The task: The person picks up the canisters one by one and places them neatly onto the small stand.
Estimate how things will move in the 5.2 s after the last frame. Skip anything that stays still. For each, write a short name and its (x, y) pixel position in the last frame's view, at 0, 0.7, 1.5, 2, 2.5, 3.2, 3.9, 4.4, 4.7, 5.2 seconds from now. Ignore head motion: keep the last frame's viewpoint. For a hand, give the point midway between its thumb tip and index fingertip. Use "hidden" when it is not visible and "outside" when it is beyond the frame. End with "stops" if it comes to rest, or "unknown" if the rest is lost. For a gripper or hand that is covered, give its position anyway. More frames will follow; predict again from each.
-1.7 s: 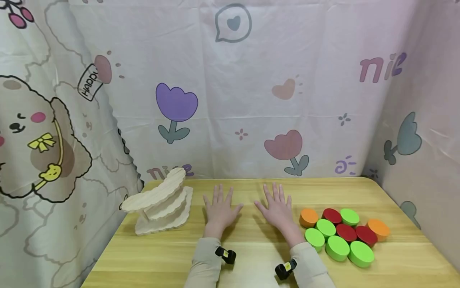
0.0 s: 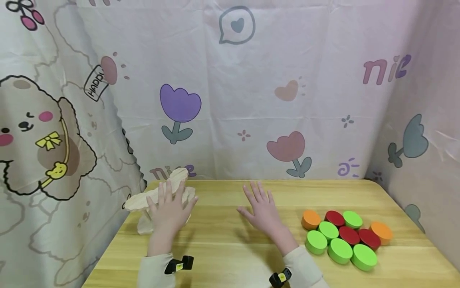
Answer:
three-tier wooden stand: (152, 201) (152, 201) (167, 199) (174, 197) (180, 197) (193, 200) (210, 201) (221, 204) (228, 206) (242, 208)
left hand: (183, 189) (143, 198) (136, 198) (144, 195) (153, 194) (166, 194) (185, 193) (196, 193) (203, 194) unknown

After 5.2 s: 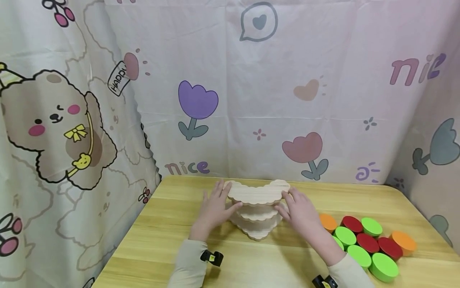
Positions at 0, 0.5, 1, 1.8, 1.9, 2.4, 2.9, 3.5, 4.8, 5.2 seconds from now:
three-tier wooden stand: (257, 208) (270, 209) (279, 209) stops
green round canister: (384, 266) (384, 266) (384, 266) (384, 266) (384, 266) (384, 266) (384, 266) (384, 266) (386, 261) (384, 254)
right hand: (276, 202) (290, 203) (300, 205) (308, 203) (313, 205) (338, 220) (364, 248) (374, 265) (383, 269) (380, 257)

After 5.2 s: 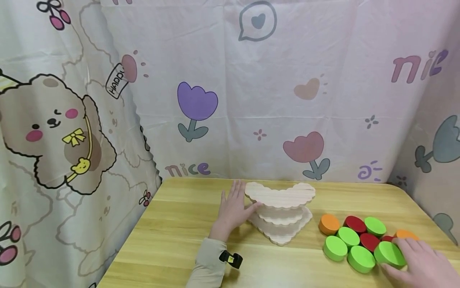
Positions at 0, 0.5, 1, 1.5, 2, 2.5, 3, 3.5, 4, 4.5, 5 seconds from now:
green round canister: (390, 255) (371, 243) (353, 236) (333, 227) (313, 213) (294, 201) (279, 194) (270, 190) (263, 187) (256, 187) (254, 186)
right hand: (384, 258) (369, 248) (349, 241) (328, 231) (310, 215) (291, 203) (274, 197) (264, 191) (257, 188) (251, 186) (249, 186)

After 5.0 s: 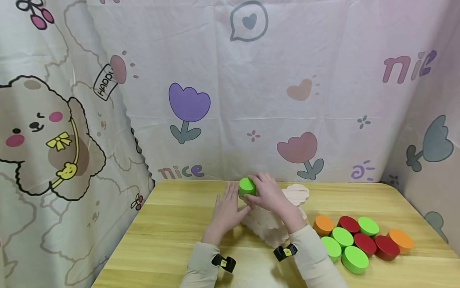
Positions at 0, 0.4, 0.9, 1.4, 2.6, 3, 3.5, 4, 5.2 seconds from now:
green round canister: (332, 248) (332, 248) (332, 248) (332, 248) (332, 248) (332, 248) (330, 250) (327, 247) (302, 221)
right hand: (242, 188) (241, 188) (244, 186) (263, 193) (316, 238) (314, 244) (321, 252) (319, 249) (290, 222)

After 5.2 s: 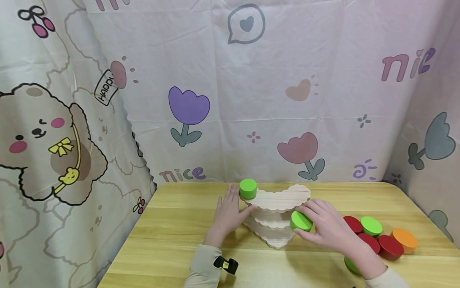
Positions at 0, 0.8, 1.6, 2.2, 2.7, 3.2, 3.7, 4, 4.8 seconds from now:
green round canister: (302, 222) (279, 206) (267, 195) stops
right hand: (292, 222) (269, 207) (259, 196) (257, 196) (257, 196) (259, 193) (282, 200) (302, 209) (344, 248)

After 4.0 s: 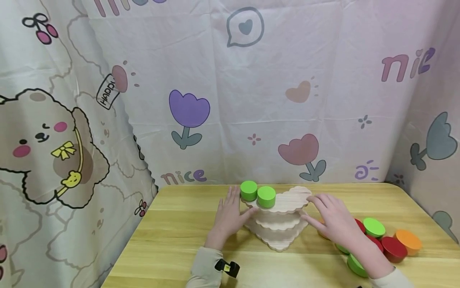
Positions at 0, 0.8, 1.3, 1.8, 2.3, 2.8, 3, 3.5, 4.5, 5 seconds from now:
green round canister: (356, 266) (356, 266) (356, 266) (361, 261) (358, 262) (342, 250) (332, 243) (312, 225) (295, 199) (288, 197)
right hand: (303, 210) (346, 249) (352, 260) (356, 268) (353, 265) (335, 249) (329, 244) (313, 227) (293, 203) (287, 200)

